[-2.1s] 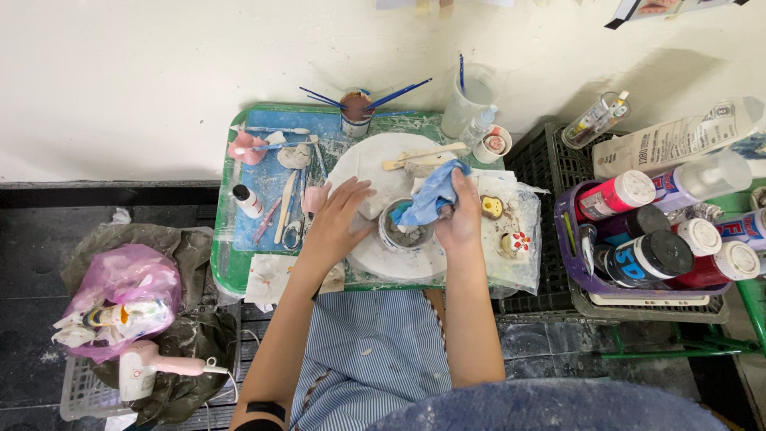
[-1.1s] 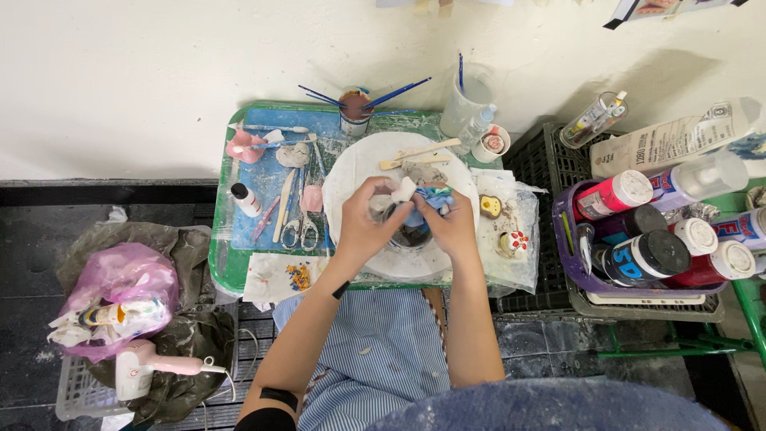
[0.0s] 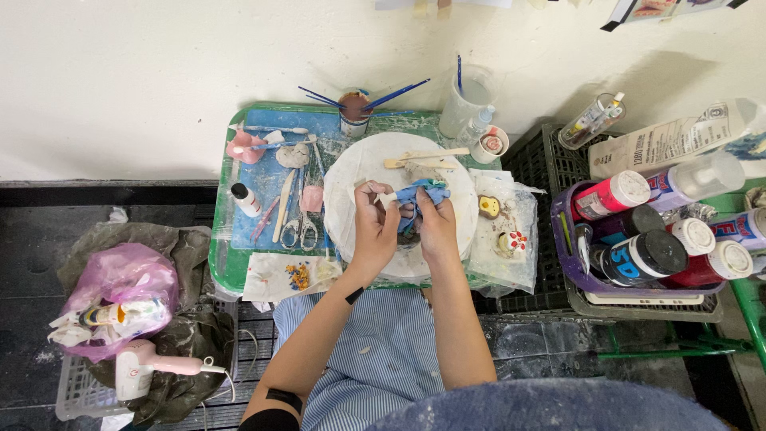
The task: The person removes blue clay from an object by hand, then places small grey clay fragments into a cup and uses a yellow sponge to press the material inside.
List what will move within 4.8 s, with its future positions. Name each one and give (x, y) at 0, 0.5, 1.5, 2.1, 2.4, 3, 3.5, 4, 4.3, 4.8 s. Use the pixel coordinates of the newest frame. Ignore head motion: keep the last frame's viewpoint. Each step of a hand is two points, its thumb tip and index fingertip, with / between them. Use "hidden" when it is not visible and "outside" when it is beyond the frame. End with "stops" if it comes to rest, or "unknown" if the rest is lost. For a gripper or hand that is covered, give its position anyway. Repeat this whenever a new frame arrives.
crumpled blue rubber glove: (420, 198) (420, 200) (419, 205) (418, 206) (421, 193) (432, 199) (429, 207) (425, 210) (421, 211) (418, 214)
left hand: (394, 203)/(383, 187) (394, 204)/(381, 189) (398, 219)/(392, 212) (404, 228)/(395, 224) (402, 236)/(395, 224) (396, 201)/(392, 190) (403, 205)/(402, 193) (396, 214)/(393, 197) (396, 216)/(395, 202) (390, 216)/(388, 201)
right hand: (421, 190)/(413, 196) (430, 193)/(425, 185) (408, 195)/(415, 188) (413, 202)/(414, 187) (416, 178)/(423, 174) (436, 185)/(433, 186) (416, 206)/(421, 193) (417, 204)/(419, 192) (421, 206)/(421, 191) (404, 215)/(403, 193)

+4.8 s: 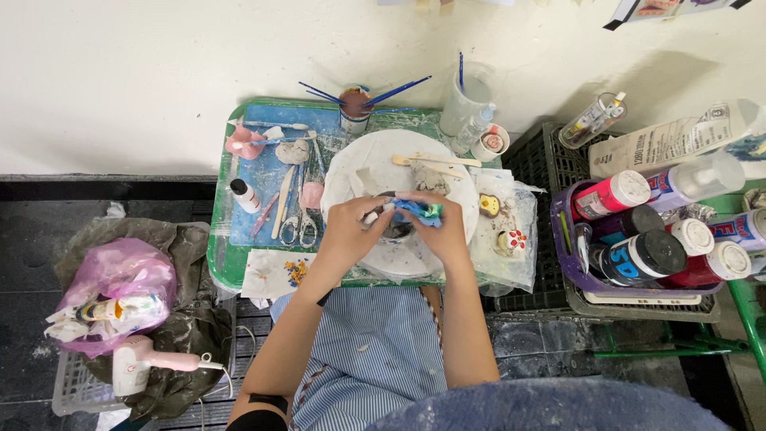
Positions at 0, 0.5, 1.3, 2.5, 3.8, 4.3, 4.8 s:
crumpled blue rubber glove: (419, 212) (418, 209) (419, 192) (412, 193) (388, 188) (363, 193) (368, 201)
small cup of grey clay scraps: (396, 223) (396, 223) (396, 223) (382, 214) stops
left hand: (391, 214)/(389, 199) (393, 209)/(392, 192) (377, 205)/(375, 187) (400, 223)/(398, 199) (387, 197)/(379, 180) (363, 194)/(362, 180) (388, 206)/(375, 169)
right hand: (404, 213)/(404, 191) (408, 206)/(414, 191) (418, 185)/(416, 180) (431, 172)/(419, 164) (407, 179)/(403, 181) (400, 177)/(394, 176) (397, 178)/(390, 169)

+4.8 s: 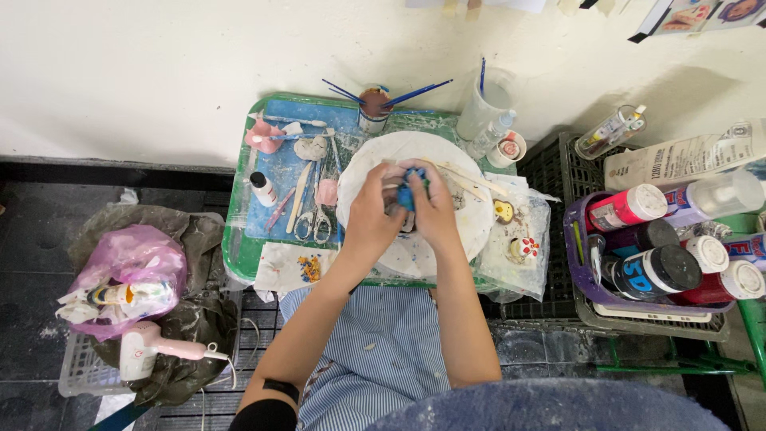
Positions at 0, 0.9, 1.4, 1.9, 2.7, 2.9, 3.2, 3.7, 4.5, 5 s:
crumpled blue rubber glove: (407, 192) (251, 200) (146, 216) (115, 305) stops
small cup of grey clay scraps: (401, 215) (401, 215) (401, 215) (401, 215) (308, 207) (303, 252) (366, 296) (383, 281) stops
left hand: (402, 204)/(391, 166) (329, 203)/(321, 180) (198, 215)/(187, 210) (180, 261)/(144, 260) (347, 232)/(292, 185) (336, 282)/(280, 224) (376, 329)/(343, 262) (395, 313)/(356, 249) stops
right hand: (413, 177)/(406, 167) (321, 200)/(315, 164) (244, 184)/(231, 187) (189, 205)/(181, 192) (380, 236)/(383, 208) (396, 234)/(396, 212) (401, 237)/(402, 208) (394, 245)/(382, 224) (401, 279)/(381, 261) (415, 270)/(397, 250)

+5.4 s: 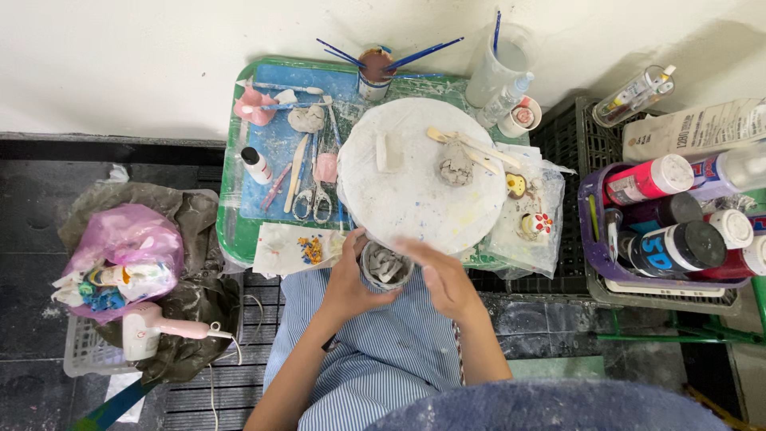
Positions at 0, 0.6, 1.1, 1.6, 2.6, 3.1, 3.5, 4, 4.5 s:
small cup of grey clay scraps: (387, 263) (383, 281) (422, 231) (444, 228) stops
left hand: (399, 292)/(359, 227) (393, 318)/(362, 242) (436, 261)/(407, 193) (427, 222)/(430, 204) (436, 229)/(420, 215) (437, 225)/(449, 203) (439, 221)/(441, 214) (443, 220)/(445, 211) (422, 225)/(428, 214)
right hand: (423, 262)/(399, 245) (392, 317)/(386, 290) (442, 216)/(441, 205) (446, 218)/(444, 202) (449, 225)/(448, 209) (451, 234)/(453, 218) (456, 221)/(456, 210) (462, 214)/(465, 205) (451, 228)/(450, 213)

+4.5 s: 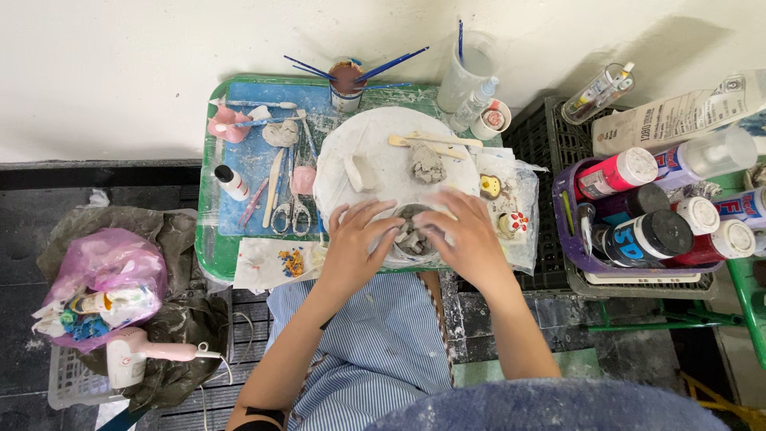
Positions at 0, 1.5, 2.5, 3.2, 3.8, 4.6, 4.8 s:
pale grey clay slab: (360, 172) (360, 172) (360, 172) (360, 172) (360, 172) (372, 201) (366, 205)
left hand: (392, 233)/(398, 222) (408, 238)/(402, 228) (397, 230)/(393, 223) (395, 238)/(393, 227) (378, 207)/(369, 185) (373, 226)/(372, 184) (368, 210)/(362, 181)
right hand: (422, 234)/(419, 219) (417, 232)/(422, 224) (423, 232)/(419, 215) (409, 235)/(410, 224) (423, 229)/(418, 219) (393, 208)/(393, 179) (377, 199)/(376, 186)

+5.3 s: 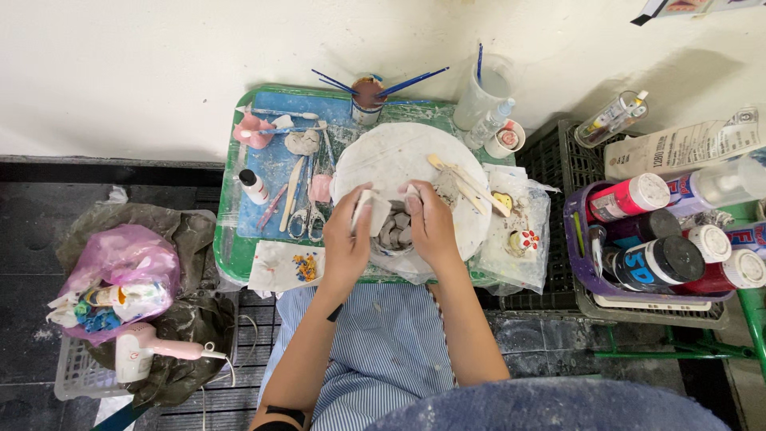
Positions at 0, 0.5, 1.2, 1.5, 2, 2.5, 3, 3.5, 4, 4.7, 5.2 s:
small cup of grey clay scraps: (395, 230) (395, 230) (395, 230) (395, 230) (395, 230) (395, 230) (444, 237) (439, 243) (432, 242) (433, 239) (442, 238)
pale grey clay slab: (370, 212) (382, 226) (426, 227) (419, 225) (440, 213) (436, 206) (393, 207) (373, 199) stops
left hand: (367, 206)/(367, 186) (375, 221)/(381, 201) (425, 223)/(433, 208) (419, 218)/(425, 203) (442, 213)/(444, 196) (438, 202)/(439, 190) (395, 206)/(398, 197) (375, 227)/(363, 198) (378, 299)/(384, 288) (366, 298)/(366, 294) (417, 298)/(419, 287)
right hand: (412, 195)/(405, 190) (422, 217)/(415, 208) (438, 225)/(434, 227) (444, 217)/(440, 222) (444, 217)/(449, 208) (445, 213)/(445, 210) (443, 227)/(438, 218) (452, 226)/(447, 219) (456, 228)/(451, 222) (457, 232)/(449, 221) (454, 229)/(446, 219)

